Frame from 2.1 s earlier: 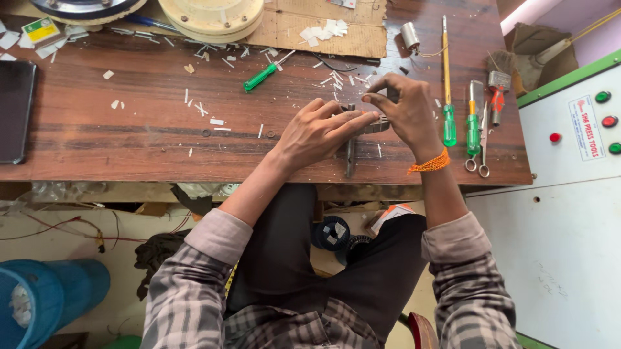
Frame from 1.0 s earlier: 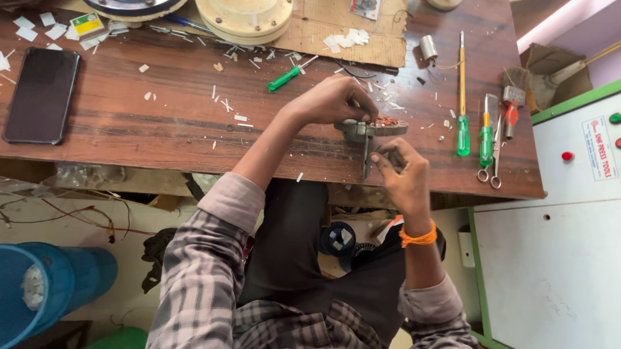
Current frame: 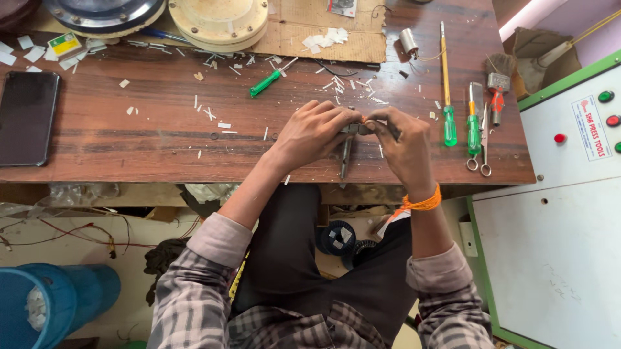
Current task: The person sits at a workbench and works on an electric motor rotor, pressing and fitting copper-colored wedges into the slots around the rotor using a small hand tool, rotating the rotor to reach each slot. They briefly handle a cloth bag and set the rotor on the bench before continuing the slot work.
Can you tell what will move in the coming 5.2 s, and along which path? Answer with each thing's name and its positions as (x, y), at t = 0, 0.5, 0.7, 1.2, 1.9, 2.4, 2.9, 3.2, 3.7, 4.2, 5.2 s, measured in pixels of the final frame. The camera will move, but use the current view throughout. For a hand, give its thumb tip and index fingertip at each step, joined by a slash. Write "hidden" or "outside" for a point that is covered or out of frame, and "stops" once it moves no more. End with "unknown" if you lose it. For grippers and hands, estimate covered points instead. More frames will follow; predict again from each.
small dark hand tool: (391, 129) (402, 134) (404, 132) (389, 94) (377, 124) (374, 168) (408, 140) (397, 105) (386, 97) (368, 154) (397, 117)
left hand: (351, 136)/(358, 115) (354, 138)/(360, 117) (354, 138)/(360, 116) (351, 135)/(363, 116) (348, 119)/(357, 109) (358, 135)/(364, 105) (356, 137)/(361, 112) (358, 138)/(364, 111) (359, 114)/(361, 107) (346, 119)/(356, 110) (352, 136)/(355, 113)
right hand: (368, 121)/(369, 115) (377, 129)/(379, 125) (378, 127)/(380, 124) (361, 98)/(370, 93) (352, 121)/(359, 115) (358, 158)/(360, 156) (387, 130)/(390, 125) (373, 98)/(378, 93) (362, 100)/(369, 95) (347, 152)/(352, 144) (373, 111)/(374, 107)

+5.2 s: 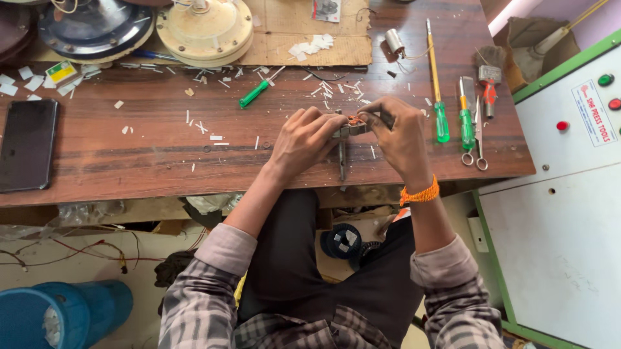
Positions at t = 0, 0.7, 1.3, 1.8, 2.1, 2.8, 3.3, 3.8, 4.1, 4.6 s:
small dark hand tool: (385, 117) (367, 85) (372, 144) (382, 164) (398, 146) (367, 93) (374, 132) (363, 161) (383, 157) (379, 136)
left hand: (343, 139)/(344, 117) (345, 114)/(328, 89) (340, 124)/(350, 116) (348, 141)/(355, 114) (341, 137)/(346, 116) (350, 118)/(339, 103) (339, 125)/(347, 118) (342, 125)/(348, 107) (342, 135)/(356, 111) (340, 143)/(343, 117)
right hand: (362, 113)/(362, 109) (345, 91)/(350, 86) (349, 145)/(350, 140) (371, 157)/(369, 155) (375, 137)/(381, 135) (346, 95)/(355, 87) (350, 131)/(355, 126) (349, 155)/(355, 149) (365, 154)/(372, 150) (356, 129)/(360, 128)

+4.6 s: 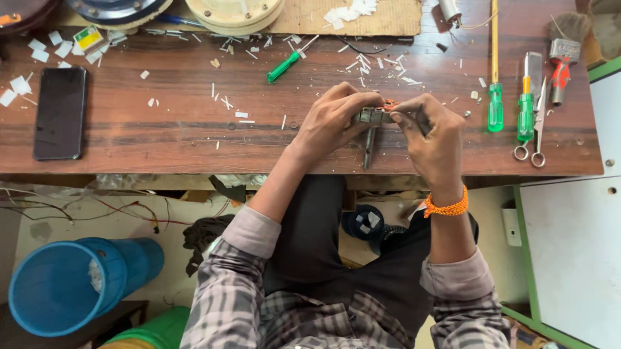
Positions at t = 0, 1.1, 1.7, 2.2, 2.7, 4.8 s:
slotted motor rotor with copper windings and shaft: (375, 114) (373, 109) (357, 98) (363, 96) (352, 92) (320, 118)
small dark hand tool: (420, 121) hidden (385, 108) (373, 120) (358, 138) hidden
left hand: (375, 126)/(381, 98) (374, 89)/(361, 73) (365, 88)/(375, 81) (367, 84)/(377, 78) (344, 71)/(348, 73) (252, 82)/(273, 88)

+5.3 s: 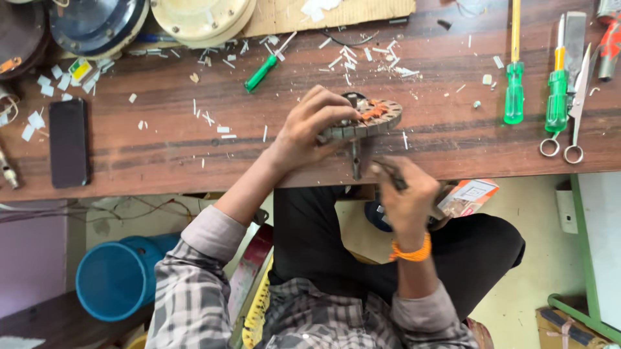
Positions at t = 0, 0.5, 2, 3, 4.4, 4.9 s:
slotted motor rotor with copper windings and shaft: (359, 120) (367, 120) (370, 106) (368, 106) (375, 107) (374, 107)
small dark hand tool: (393, 175) (419, 141) (397, 59) (395, 161) (410, 61) (402, 119)
left hand: (349, 140)/(355, 112) (354, 141)/(360, 110) (372, 92)/(359, 75) (364, 134)/(380, 91) (380, 95)/(374, 61) (374, 103)/(386, 92)
right hand: (376, 164)/(379, 158) (392, 128)/(395, 122) (369, 63)/(388, 52) (382, 154)/(386, 148) (377, 66)/(388, 57) (370, 117)/(378, 104)

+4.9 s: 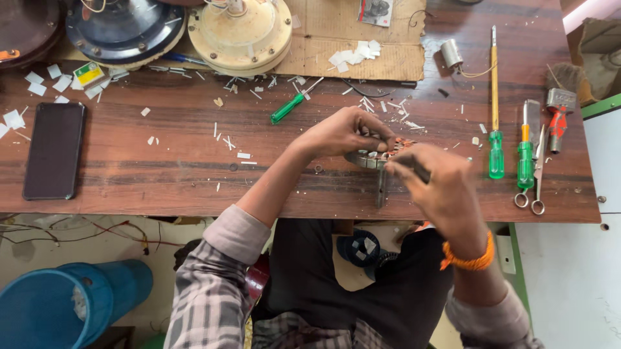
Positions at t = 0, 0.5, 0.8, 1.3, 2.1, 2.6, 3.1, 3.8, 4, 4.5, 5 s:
small dark hand tool: (417, 169) (407, 186) (399, 195) (441, 198) (414, 125) (415, 149) (390, 198) (439, 174) (436, 147) (421, 128) (409, 182)
left hand: (384, 151)/(392, 142) (380, 149)/(390, 140) (383, 155)/(391, 139) (371, 171)/(390, 145) (386, 170)/(387, 128) (378, 148)/(387, 138) (377, 169)/(393, 139) (370, 172)/(390, 143) (373, 170)/(389, 143) (393, 141)/(385, 129) (380, 150)/(392, 140)
right hand: (389, 164)/(397, 153) (385, 177)/(385, 170) (383, 187)/(383, 183) (418, 185)/(422, 182) (387, 125)/(397, 119) (385, 149)/(395, 144) (379, 191)/(380, 186) (414, 162)/(421, 161) (410, 138)/(416, 136) (393, 127)/(403, 118) (382, 176)/(388, 170)

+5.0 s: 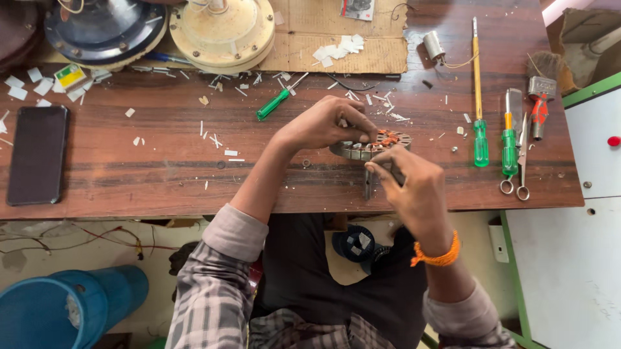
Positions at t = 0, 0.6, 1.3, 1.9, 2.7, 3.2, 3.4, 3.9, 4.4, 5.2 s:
small dark hand tool: (396, 173) (415, 189) (424, 156) (427, 142) (396, 125) (381, 189) (411, 186) (423, 148) (408, 120) (408, 191)
left hand: (367, 143)/(379, 131) (367, 164)/(377, 134) (361, 163)/(376, 137) (362, 161)/(375, 137) (369, 138)/(377, 128) (371, 152)/(379, 133) (374, 168)/(387, 135) (366, 163)/(377, 141) (379, 137)/(378, 125) (378, 170)/(390, 138)
right hand: (369, 167)/(376, 161) (394, 182)/(397, 178) (396, 149)/(395, 145) (399, 136)/(399, 132) (369, 129)/(378, 123) (368, 182)/(368, 178) (395, 176)/(395, 174) (396, 141)/(400, 136) (377, 121)/(388, 115) (389, 183)/(392, 176)

